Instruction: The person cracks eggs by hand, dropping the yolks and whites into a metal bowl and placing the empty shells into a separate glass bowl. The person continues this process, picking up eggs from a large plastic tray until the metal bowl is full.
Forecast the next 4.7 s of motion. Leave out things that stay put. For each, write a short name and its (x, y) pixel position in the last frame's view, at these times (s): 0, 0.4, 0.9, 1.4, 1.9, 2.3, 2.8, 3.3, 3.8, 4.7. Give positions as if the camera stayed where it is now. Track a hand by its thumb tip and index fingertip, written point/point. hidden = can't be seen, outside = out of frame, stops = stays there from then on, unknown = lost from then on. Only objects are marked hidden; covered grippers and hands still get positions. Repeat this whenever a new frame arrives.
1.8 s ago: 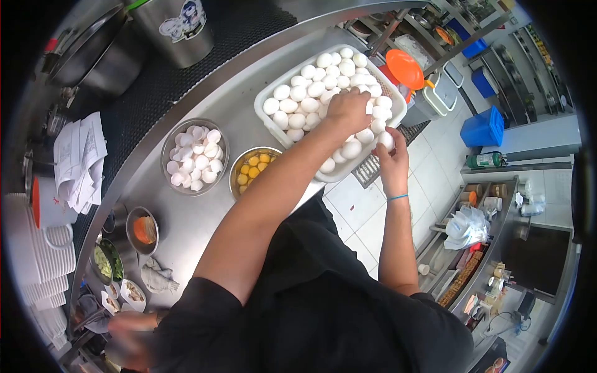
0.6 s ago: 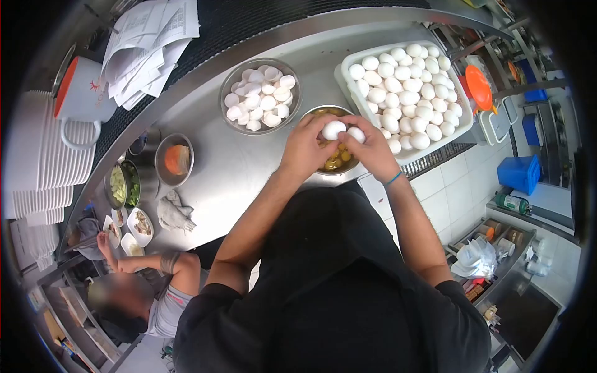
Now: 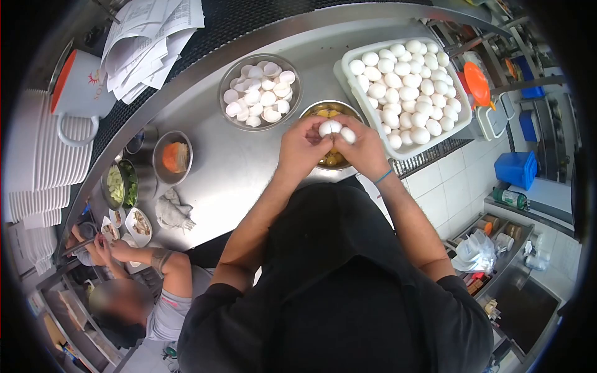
white egg: (348, 135) (350, 135) (301, 96) (445, 90) (407, 99) (349, 138) (364, 110) (343, 124) (349, 132) (346, 134)
white egg: (329, 128) (326, 129) (240, 105) (250, 113) hidden hidden hidden hidden hidden hidden
white egg: hidden hidden hidden hidden (400, 86) (334, 130) (322, 123) (323, 127) (328, 131) (327, 130)
left hand: (329, 137)/(326, 120) (320, 141)/(321, 122) (246, 114)/(232, 96) (262, 123)/(251, 105) (330, 125)/(324, 107) (338, 134)/(335, 125) (329, 135)/(319, 116) (331, 142)/(322, 119) (330, 142)/(327, 123) (330, 138)/(326, 122)
right hand: (335, 135)/(334, 119) (342, 135)/(336, 116) (293, 103)/(289, 73) (440, 89)/(448, 77) (399, 99)/(404, 79) (341, 145)/(338, 120) (346, 120)/(360, 88) (341, 121)/(339, 114) (335, 136)/(334, 126) (333, 135)/(333, 121)

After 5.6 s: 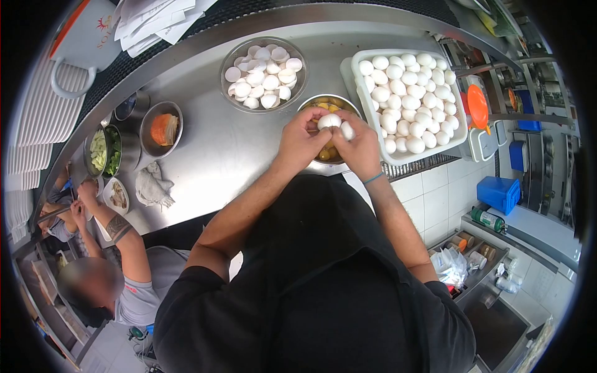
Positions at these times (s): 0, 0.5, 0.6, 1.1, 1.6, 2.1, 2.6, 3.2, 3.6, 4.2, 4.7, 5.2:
white egg: (347, 131) (347, 130) (347, 130) (348, 131) (346, 131) (351, 131) (345, 111) (343, 105) (410, 139) (461, 122) (368, 115) (350, 127)
white egg: (329, 122) (329, 121) (329, 122) (329, 122) (328, 121) (328, 121) (268, 92) (274, 82) hidden hidden hidden hidden
white egg: hidden hidden hidden hidden hidden hidden hidden hidden hidden (384, 97) (335, 110) (332, 117)
left hand: (328, 130)/(328, 115) (328, 129)/(327, 114) (328, 129)/(327, 114) (330, 129)/(327, 114) (329, 128)/(327, 114) (325, 130)/(327, 114) (272, 102)/(265, 84) (282, 84)/(278, 65) (392, 83)/(406, 68) (387, 110)/(386, 85) (339, 122)/(337, 100) (327, 127)/(327, 109)
right hand: (334, 128)/(337, 115) (335, 127)/(337, 114) (334, 127)/(337, 114) (335, 128)/(338, 115) (335, 128)/(337, 116) (342, 131)/(337, 113) (341, 112)/(335, 93) (333, 104)/(347, 84) (402, 141)/(412, 129) (442, 123)/(474, 112) (361, 114)/(361, 104) (336, 126)/(339, 110)

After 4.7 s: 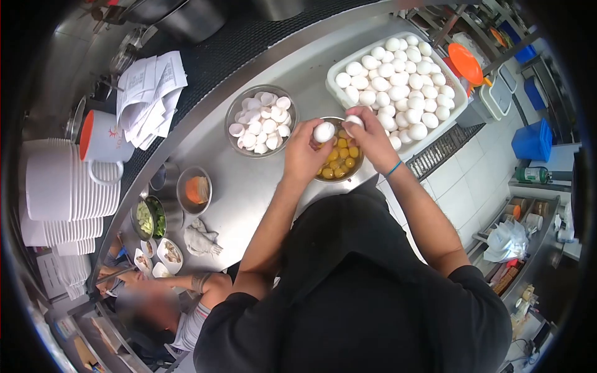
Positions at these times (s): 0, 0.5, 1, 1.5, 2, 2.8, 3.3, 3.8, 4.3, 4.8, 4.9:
white egg: (354, 124) (341, 141) (342, 146) (348, 145) (332, 127) (419, 88) (400, 125) (431, 92) (358, 128) (348, 145) (346, 146)
white egg: (324, 131) (323, 139) (326, 143) (323, 145) (260, 136) (282, 119) hidden hidden hidden hidden hidden
white egg: hidden hidden hidden hidden hidden hidden hidden (375, 94) (332, 133) (329, 146) (328, 145)
left hand: (331, 141)/(321, 122) (321, 149)/(316, 133) (324, 152)/(320, 138) (317, 155)/(320, 138) (264, 142)/(256, 129) (293, 118)/(283, 102) (391, 78)/(380, 64) (381, 107)/(373, 85) (339, 143)/(333, 124) (332, 155)/(329, 135) (331, 155)/(327, 138)
right hand: (345, 126)/(345, 116) (327, 146)/(327, 130) (329, 150)/(329, 134) (339, 152)/(330, 134) (328, 134)/(316, 116) (409, 89)/(419, 78) (394, 131)/(399, 113) (417, 100)/(438, 78) (352, 132)/(353, 119) (334, 149)/(333, 137) (332, 151)/(331, 137)

